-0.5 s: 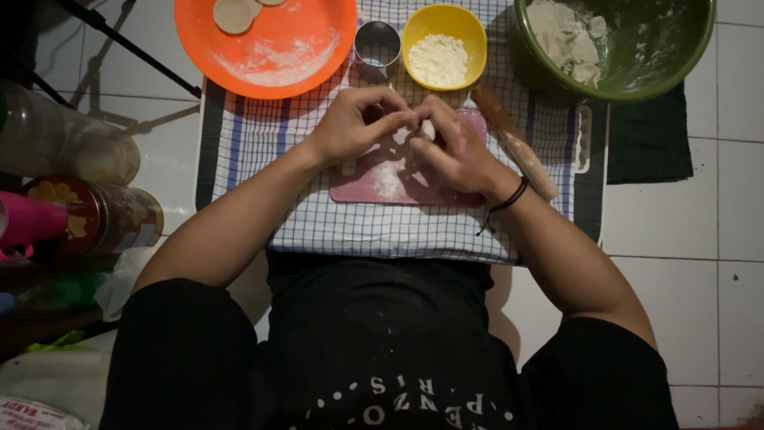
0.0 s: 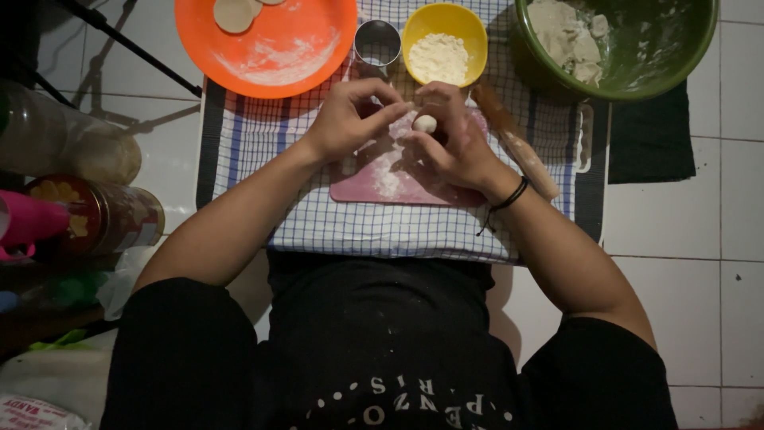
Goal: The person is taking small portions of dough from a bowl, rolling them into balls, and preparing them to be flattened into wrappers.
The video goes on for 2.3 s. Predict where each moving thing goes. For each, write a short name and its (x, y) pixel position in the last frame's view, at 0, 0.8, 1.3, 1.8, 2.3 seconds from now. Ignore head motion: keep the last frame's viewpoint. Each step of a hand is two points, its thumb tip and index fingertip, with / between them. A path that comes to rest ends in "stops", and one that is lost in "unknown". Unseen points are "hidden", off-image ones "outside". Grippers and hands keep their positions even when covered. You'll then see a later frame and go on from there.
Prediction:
small white dough ball: (425, 124) (412, 123) (409, 121) stops
left hand: (403, 115)/(402, 114) (408, 129)/(411, 113) (406, 127)/(407, 114) (406, 127)/(412, 121) (403, 122)/(409, 114)
right hand: (414, 137)/(424, 90) (415, 138)/(409, 89) (412, 138)/(406, 90) (412, 135)/(412, 81) (413, 137)/(413, 86)

